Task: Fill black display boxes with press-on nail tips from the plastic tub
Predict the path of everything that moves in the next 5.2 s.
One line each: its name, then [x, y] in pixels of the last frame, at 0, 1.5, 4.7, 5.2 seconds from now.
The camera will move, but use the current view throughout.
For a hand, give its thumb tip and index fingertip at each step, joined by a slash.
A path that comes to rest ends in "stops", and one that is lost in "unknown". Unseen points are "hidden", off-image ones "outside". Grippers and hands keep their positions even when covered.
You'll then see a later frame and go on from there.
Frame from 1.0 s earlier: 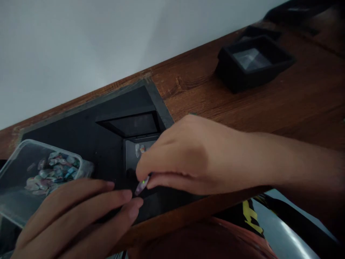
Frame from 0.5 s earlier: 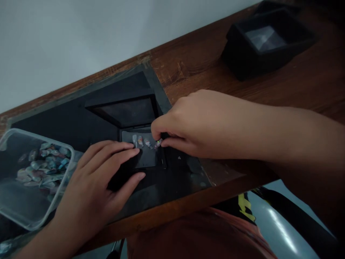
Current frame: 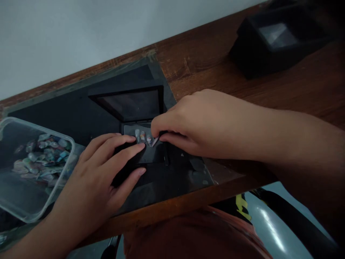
right hand: [166, 133]/[160, 138] [175, 134]/[168, 145] [149, 150]/[150, 137] [149, 138]/[148, 135]

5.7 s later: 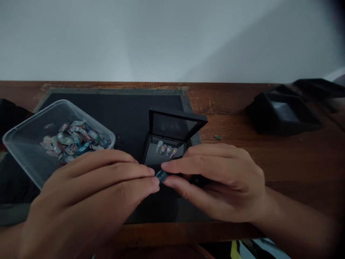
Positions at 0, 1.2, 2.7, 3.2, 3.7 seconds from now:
teal glitter nail tip: [161, 176] [173, 188] [160, 172] [163, 171] [161, 168]
left hand: [127, 184]/[156, 187] [153, 204]/[177, 193] [157, 177]/[156, 166] [159, 174]/[158, 163] [158, 172]/[156, 164]
right hand: [166, 177]/[161, 170] [163, 204]/[162, 177] [196, 179]/[183, 192] unknown

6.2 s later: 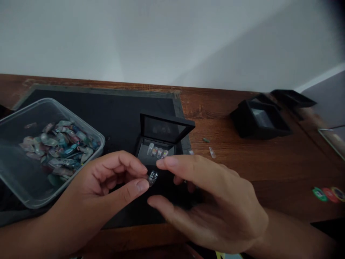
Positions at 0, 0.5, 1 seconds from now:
left hand: [151, 178]/[146, 176] [155, 183]/[147, 183] [157, 190]/[150, 166]
right hand: [156, 190]/[155, 165] [156, 190]/[148, 177] [158, 189]/[142, 175]

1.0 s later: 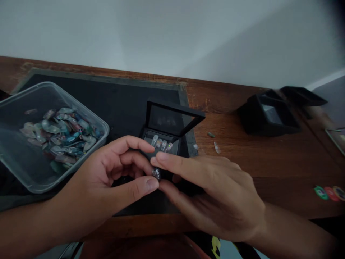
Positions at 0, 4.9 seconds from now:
left hand: [163, 180]/[156, 157] [142, 202]/[159, 203]
right hand: [164, 180]/[150, 164] [161, 199]/[152, 173]

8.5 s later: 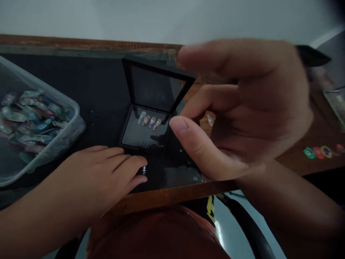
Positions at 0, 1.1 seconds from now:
teal glitter nail tip: [144, 170] [132, 117]
left hand: [144, 175]/[142, 169] [132, 120]/[129, 115]
right hand: [181, 108]/[157, 70] [161, 130]/[167, 123]

